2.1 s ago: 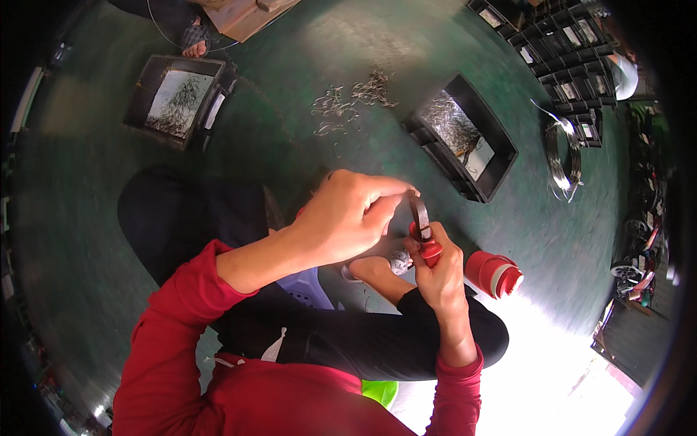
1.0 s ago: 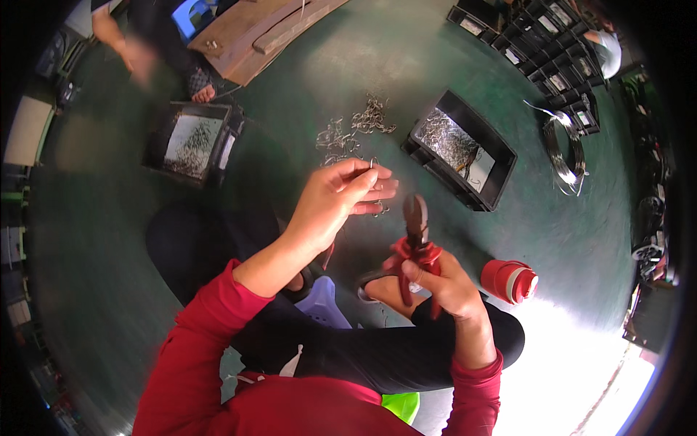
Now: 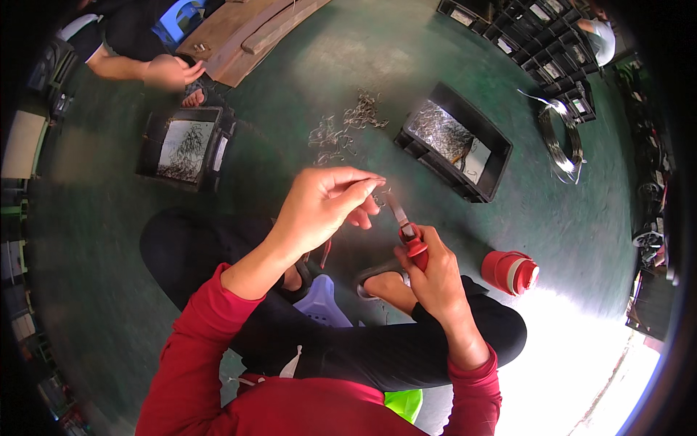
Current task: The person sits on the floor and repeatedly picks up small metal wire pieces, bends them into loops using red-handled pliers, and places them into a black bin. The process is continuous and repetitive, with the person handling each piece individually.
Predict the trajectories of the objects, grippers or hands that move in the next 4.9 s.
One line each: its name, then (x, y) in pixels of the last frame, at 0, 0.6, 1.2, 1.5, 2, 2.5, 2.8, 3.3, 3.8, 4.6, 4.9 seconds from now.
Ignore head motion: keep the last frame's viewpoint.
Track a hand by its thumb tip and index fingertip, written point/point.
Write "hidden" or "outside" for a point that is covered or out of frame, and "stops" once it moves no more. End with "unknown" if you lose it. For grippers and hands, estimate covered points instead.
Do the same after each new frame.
red-handled pliers: (409, 234) (409, 233) (409, 245) (407, 251) (408, 253) (415, 243) (408, 247) (415, 246) (485, 234) (479, 232) (469, 231)
small metal wire hook: (384, 187) (386, 181) (389, 188) (390, 187) (390, 187) (384, 191) (382, 193) (381, 190) (442, 139) hidden hidden
left hand: (372, 183)/(383, 183) (372, 179)/(380, 175) (374, 200)/(393, 185) (375, 196)/(396, 179) (373, 197)/(397, 179) (370, 198)/(388, 180) (374, 195)/(385, 198) (372, 189)/(379, 190) (446, 137)/(439, 137) (329, 178)/(322, 176) (351, 169)/(348, 171)
right hand: (400, 250)/(411, 232) (396, 247)/(407, 229) (393, 257)/(398, 259) (392, 260)/(389, 266) (396, 262)/(384, 272) (403, 257)/(412, 249) (395, 266)/(403, 254) (400, 268)/(410, 253) (470, 243)/(478, 236) (466, 237)/(474, 230) (458, 240)/(468, 234)

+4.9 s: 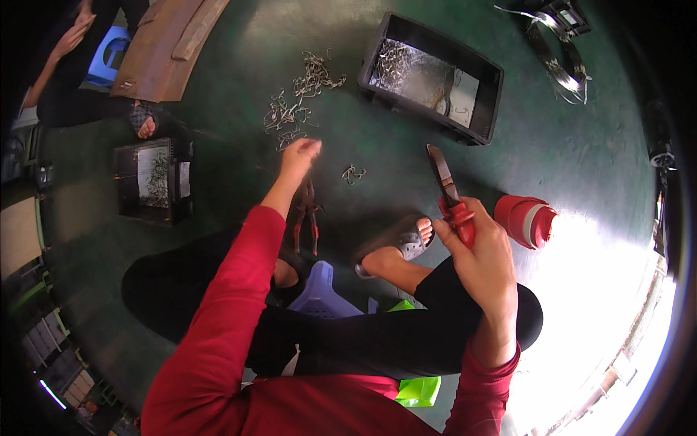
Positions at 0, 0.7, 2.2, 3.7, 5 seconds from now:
red-handled pliers: (454, 206) (387, 259) (372, 266) (398, 249) (370, 263)
small metal wire hook: (319, 145) (309, 178) (322, 214) (353, 214) (295, 187)
left hand: (318, 143)/(316, 146) (294, 185)/(297, 172) (294, 227)/(321, 221) (310, 249)/(340, 225) (287, 200)/(299, 180)
right hand: (440, 222)/(455, 207) (370, 283)/(375, 267) (356, 291)/(361, 272) (372, 259)/(383, 246) (357, 290)/(351, 272)

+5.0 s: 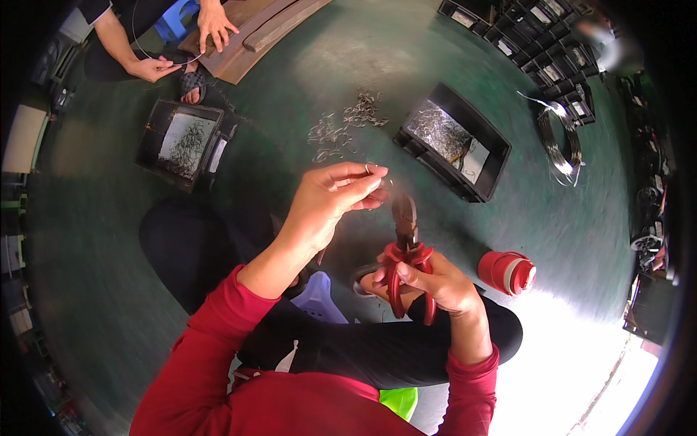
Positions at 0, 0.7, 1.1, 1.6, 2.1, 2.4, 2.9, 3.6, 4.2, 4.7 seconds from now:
red-handled pliers: (407, 251) (408, 250) (414, 246) (414, 244) (414, 241) (432, 242) (432, 269) (418, 270) (438, 247) (415, 250)
small metal wire hook: (378, 173) (388, 192) (391, 195) (394, 199) (397, 198) (390, 188) hidden hidden hidden hidden
small metal wire hook: hidden hidden hidden hidden hidden hidden hidden hidden (392, 180) (385, 199)
left hand: (371, 179)/(380, 170) (378, 189)/(392, 179) (381, 200)/(395, 197) (379, 209)/(400, 204) (387, 208)/(405, 200) (377, 195)/(383, 194) (442, 115)/(436, 97) (360, 203)/(357, 198) (387, 186)/(398, 182) (370, 203)/(387, 190)
right hand: (399, 266)/(383, 261) (393, 263)/(384, 261) (397, 258)/(402, 254) (392, 262)/(404, 249) (393, 250)/(404, 243) (422, 254)/(440, 248) (437, 285)/(449, 274) (422, 280)/(437, 272) (427, 260)/(436, 246) (402, 267)/(405, 255)

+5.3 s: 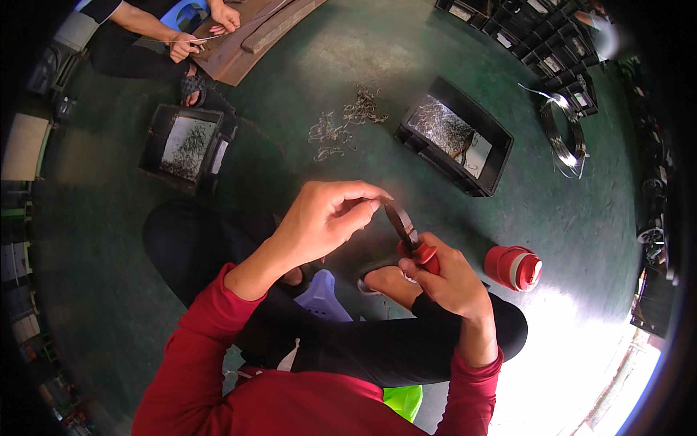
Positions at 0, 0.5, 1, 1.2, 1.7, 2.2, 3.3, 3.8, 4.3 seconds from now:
red-handled pliers: (415, 246) (419, 246) (418, 244) (418, 244) (419, 238) (391, 256) (410, 236) (414, 237) (418, 233)
small metal wire hook: (384, 201) (394, 211) (394, 208) (395, 208) (397, 202) (372, 173) (380, 193) (387, 197) (386, 197)
left hand: (372, 205)/(385, 198) (371, 219)/(393, 210) (373, 220)/(392, 207) (373, 221)/(392, 206) (374, 217)/(394, 204) (366, 180)/(382, 172) (365, 194)/(375, 191) (372, 208)/(386, 200) (368, 202)/(389, 199)
right hand: (400, 266)/(410, 256) (401, 258)/(407, 246) (397, 251)/(408, 239) (398, 247)/(409, 237) (401, 239)/(410, 229) (383, 269)/(362, 268) (399, 246)/(411, 236) (403, 242)/(413, 231) (421, 244)/(422, 221)

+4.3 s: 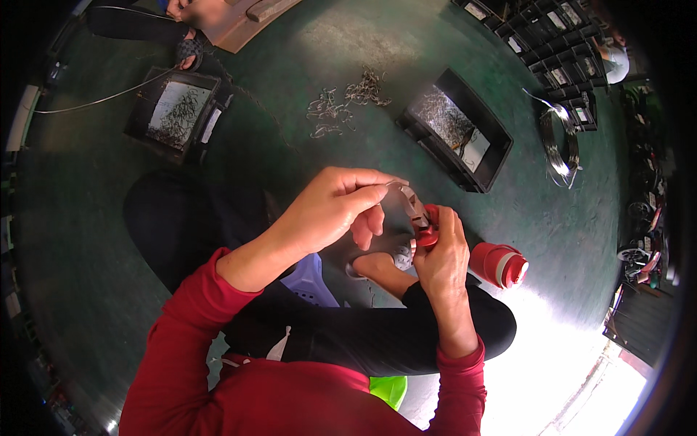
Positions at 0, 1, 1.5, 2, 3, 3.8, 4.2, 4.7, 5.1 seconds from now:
red-handled pliers: (421, 223) (419, 226) (432, 228) (440, 253) (454, 239) (412, 238) (412, 238) (418, 238) (421, 233)
small metal wire hook: hidden hidden hidden hidden (402, 148) (385, 184) (389, 186) (398, 187) (404, 191)
left hand: (382, 187)/(402, 186) (386, 194)/(409, 191) (382, 182)/(389, 186) (465, 120)/(461, 102) (398, 152)/(396, 153) (380, 179)/(392, 181) (380, 183)/(393, 184) (384, 192)/(405, 192) (382, 200)/(404, 194)
right hand: (422, 234)/(428, 212) (411, 232)/(417, 219) (424, 245)/(437, 230) (447, 271)/(459, 259) (448, 252)/(462, 245) (397, 258)/(403, 240) (395, 254)/(398, 241) (399, 250)/(403, 244) (402, 241)/(411, 234)

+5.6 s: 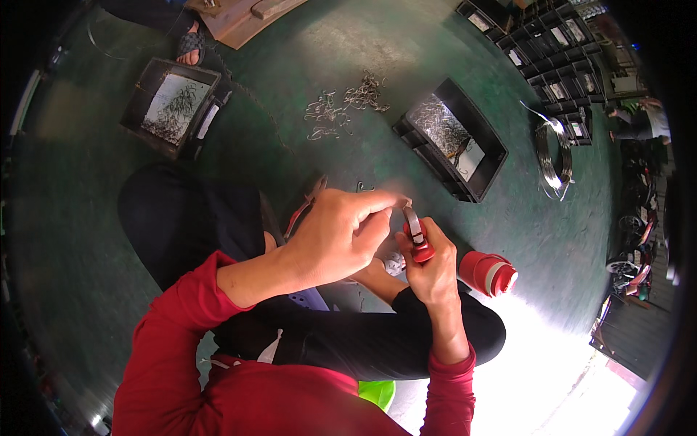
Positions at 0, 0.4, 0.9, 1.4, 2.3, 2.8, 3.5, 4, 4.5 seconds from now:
red-handled pliers: (418, 240) (417, 238) (396, 248) (403, 238) (415, 230) (420, 227) (409, 240) (412, 241) (416, 241)
small metal wire hook: (404, 202) (402, 199) (375, 143) (383, 168) (393, 185) (393, 183) (388, 187) (393, 196) (402, 201)
left hand: (382, 212)/(403, 203) (380, 214)/(397, 204) (377, 149)/(395, 154) (377, 151)/(399, 144) (380, 193)/(401, 188) (380, 189)/(397, 186) (381, 188)/(390, 193) (382, 203)/(402, 203) (386, 211)/(406, 208)
right hand: (399, 239)/(410, 231) (402, 229)/(415, 224) (382, 259)/(369, 250) (385, 250)/(389, 241) (406, 245)/(419, 227) (421, 238)/(432, 217) (396, 255)/(398, 246) (395, 252)/(403, 246) (392, 246)/(408, 241)

